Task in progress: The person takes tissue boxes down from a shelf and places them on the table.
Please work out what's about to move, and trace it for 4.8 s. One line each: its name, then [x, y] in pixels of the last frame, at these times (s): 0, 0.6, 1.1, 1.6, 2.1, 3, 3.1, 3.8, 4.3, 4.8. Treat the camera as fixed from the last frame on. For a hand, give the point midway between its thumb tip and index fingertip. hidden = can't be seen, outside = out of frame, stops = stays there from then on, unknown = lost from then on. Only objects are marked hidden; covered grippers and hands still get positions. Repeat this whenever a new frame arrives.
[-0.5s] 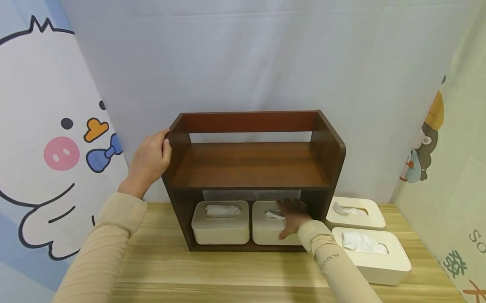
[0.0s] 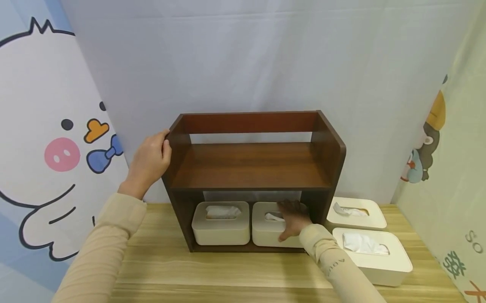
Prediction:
cream tissue box: [279, 224] [280, 227] [282, 234] [287, 255] [295, 273] [297, 278] stops
right hand: [273, 217] [275, 219] [277, 226] [280, 245] [287, 262] [288, 267] [287, 264] [262, 238] [244, 223] [234, 216]

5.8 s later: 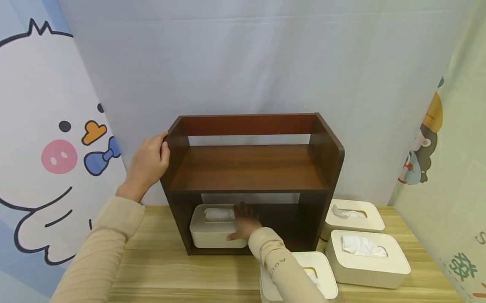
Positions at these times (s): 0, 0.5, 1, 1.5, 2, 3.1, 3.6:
cream tissue box: [219, 226] [220, 227] [220, 228] [221, 231] [220, 239] [216, 270] [214, 275]
right hand: [228, 217] [225, 221] [225, 222] [225, 224] [225, 232] [221, 260] [220, 267]

